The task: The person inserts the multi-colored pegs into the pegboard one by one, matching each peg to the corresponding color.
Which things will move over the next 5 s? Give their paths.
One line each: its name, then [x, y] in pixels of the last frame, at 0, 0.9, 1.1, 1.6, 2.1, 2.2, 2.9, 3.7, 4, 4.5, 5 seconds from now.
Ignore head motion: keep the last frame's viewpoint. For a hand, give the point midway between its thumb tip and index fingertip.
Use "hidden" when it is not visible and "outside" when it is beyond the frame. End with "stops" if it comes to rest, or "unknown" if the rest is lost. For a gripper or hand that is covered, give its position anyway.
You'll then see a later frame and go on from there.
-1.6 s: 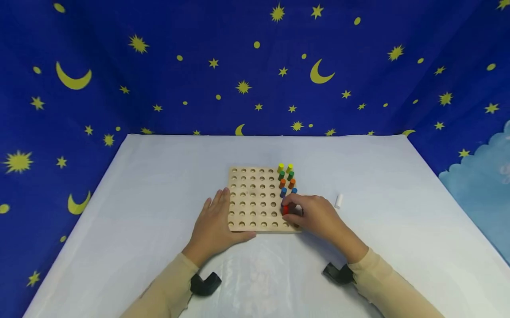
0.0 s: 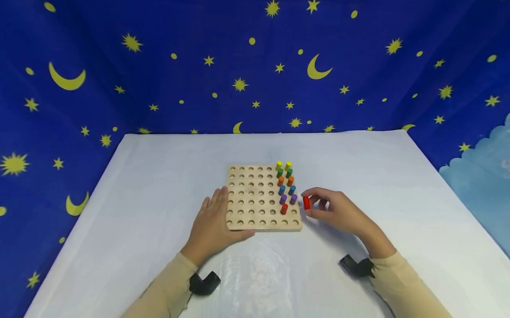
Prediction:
red peg: [306, 202] [296, 206] stops
white peg: [339, 194] [339, 194] [339, 194] [339, 194] [339, 194] [339, 194] [298, 205] [287, 216] stops
right hand: [302, 206] [291, 209] [291, 210] [297, 200] [331, 191] [332, 191] [293, 207] [283, 220] [282, 220] [284, 212] [307, 189]

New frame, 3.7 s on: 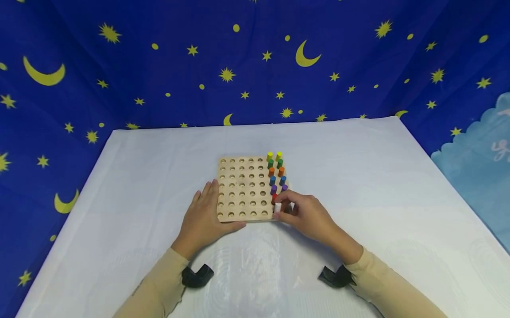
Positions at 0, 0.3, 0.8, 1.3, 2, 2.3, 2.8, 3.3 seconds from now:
white peg: [291, 191] [291, 191] [291, 191] [291, 191] [292, 187] [295, 185] [286, 205] hidden
right hand: [273, 212] [272, 212] [274, 204] [297, 180] [287, 189] [290, 188] [283, 209] unknown

